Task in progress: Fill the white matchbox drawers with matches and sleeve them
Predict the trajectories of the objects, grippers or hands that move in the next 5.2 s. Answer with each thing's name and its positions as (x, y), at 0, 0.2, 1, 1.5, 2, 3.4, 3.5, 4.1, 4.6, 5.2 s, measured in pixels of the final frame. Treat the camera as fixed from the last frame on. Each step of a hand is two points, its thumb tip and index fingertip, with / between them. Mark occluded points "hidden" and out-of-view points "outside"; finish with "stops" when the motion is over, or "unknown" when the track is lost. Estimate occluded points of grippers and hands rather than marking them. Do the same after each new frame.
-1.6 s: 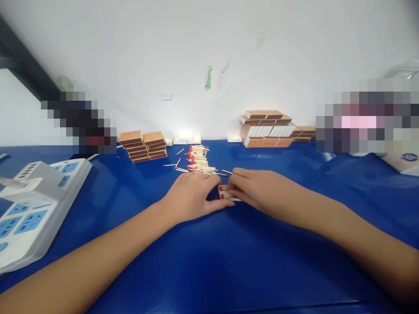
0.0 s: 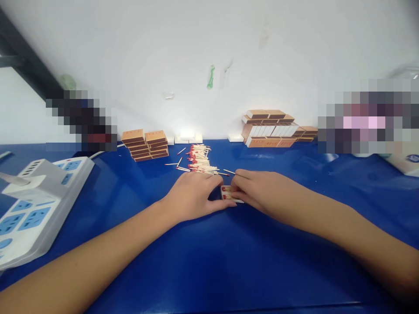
red-tipped match: hidden hidden hidden hidden hidden hidden (225, 185) (227, 185) (228, 174) (228, 182)
left hand: (235, 204)/(214, 194) (235, 204)/(216, 193) (235, 203)/(216, 191) (233, 203)/(219, 191) (235, 203)/(221, 189) (230, 186)/(217, 181) (231, 186)/(219, 180) (239, 195)/(223, 178) (235, 196)/(230, 178) (232, 198)/(220, 188)
right hand: (234, 194)/(240, 196) (232, 195)/(242, 198) (233, 192)/(240, 195) (233, 193)/(240, 198) (231, 192)/(234, 190) (228, 184)/(231, 191) (232, 187)/(231, 191) (235, 187)/(231, 192) (235, 173)/(236, 176) (231, 178)/(234, 181)

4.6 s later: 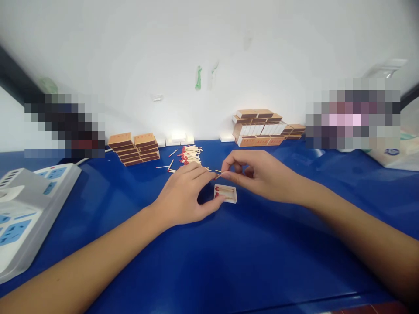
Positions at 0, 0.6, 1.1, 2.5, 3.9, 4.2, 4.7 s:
white matchbox drawer: (226, 194) (222, 189) (221, 188) (240, 226) (213, 172) (214, 171) (221, 177)
red-tipped match: hidden hidden hidden (209, 175) (221, 163) (217, 166) hidden
left hand: (225, 197)/(220, 179) (223, 199)/(211, 189) (221, 196)/(212, 186) (236, 241)/(223, 224) (213, 181)/(202, 175) (213, 182)/(204, 173) (215, 186)/(211, 173)
right hand: (224, 174)/(226, 177) (221, 179)/(225, 181) (227, 185)/(229, 185) (213, 175)/(217, 176) (223, 159)/(223, 162) (221, 165)/(222, 168) (222, 161)/(223, 164)

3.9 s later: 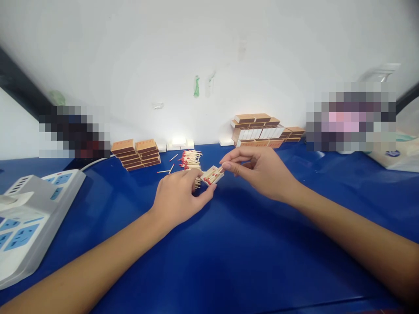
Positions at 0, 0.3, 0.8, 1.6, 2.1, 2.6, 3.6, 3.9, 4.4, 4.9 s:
white matchbox drawer: (212, 176) (214, 176) (220, 182) (238, 228) (234, 217) (227, 201) (215, 181) (218, 184) (227, 200) (218, 185)
red-tipped match: hidden hidden hidden (200, 177) (203, 178) (213, 177) (219, 176) (216, 182) hidden hidden
red-tipped match: hidden hidden hidden hidden hidden hidden hidden hidden (212, 177) (220, 172)
left hand: (212, 186)/(203, 179) (213, 186)/(204, 178) (215, 190)/(211, 178) (231, 237)/(224, 225) (227, 225)/(223, 213) (223, 209)/(217, 199) (212, 189)/(205, 178) (216, 193)/(208, 184) (221, 210)/(218, 197) (215, 194)/(208, 184)
right hand: (222, 164)/(222, 167) (219, 170)/(221, 173) (221, 166)/(222, 169) (204, 178)/(206, 176) (210, 176)/(213, 179) (218, 174)/(222, 177) (226, 173)/(230, 176) (222, 183)/(222, 185) (217, 177)/(218, 176) (227, 170)/(230, 173)

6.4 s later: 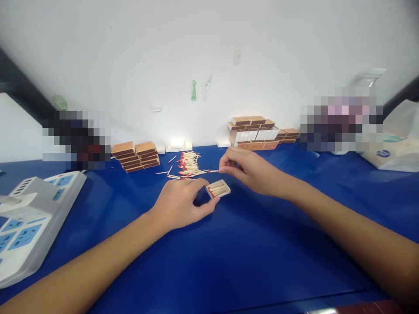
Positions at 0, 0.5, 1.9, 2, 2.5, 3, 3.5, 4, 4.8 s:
white matchbox drawer: (218, 189) (219, 194) (212, 183) (212, 183) (213, 183) (212, 184) (212, 187) stops
red-tipped match: hidden hidden (219, 176) (219, 176) (220, 176) (221, 174) (212, 185) hidden hidden
left hand: (216, 198)/(208, 189) (216, 203)/(211, 191) (210, 190)/(203, 183) (210, 190)/(203, 184) (211, 190)/(204, 184) (210, 191)/(203, 184) (212, 193)/(204, 186) stops
right hand: (221, 169)/(224, 173) (218, 176)/(222, 180) (222, 176)/(225, 177) (223, 176)/(225, 178) (223, 176)/(226, 178) (224, 171)/(227, 175) (219, 183)/(218, 185) (223, 184)/(223, 184) (222, 184)/(222, 188)

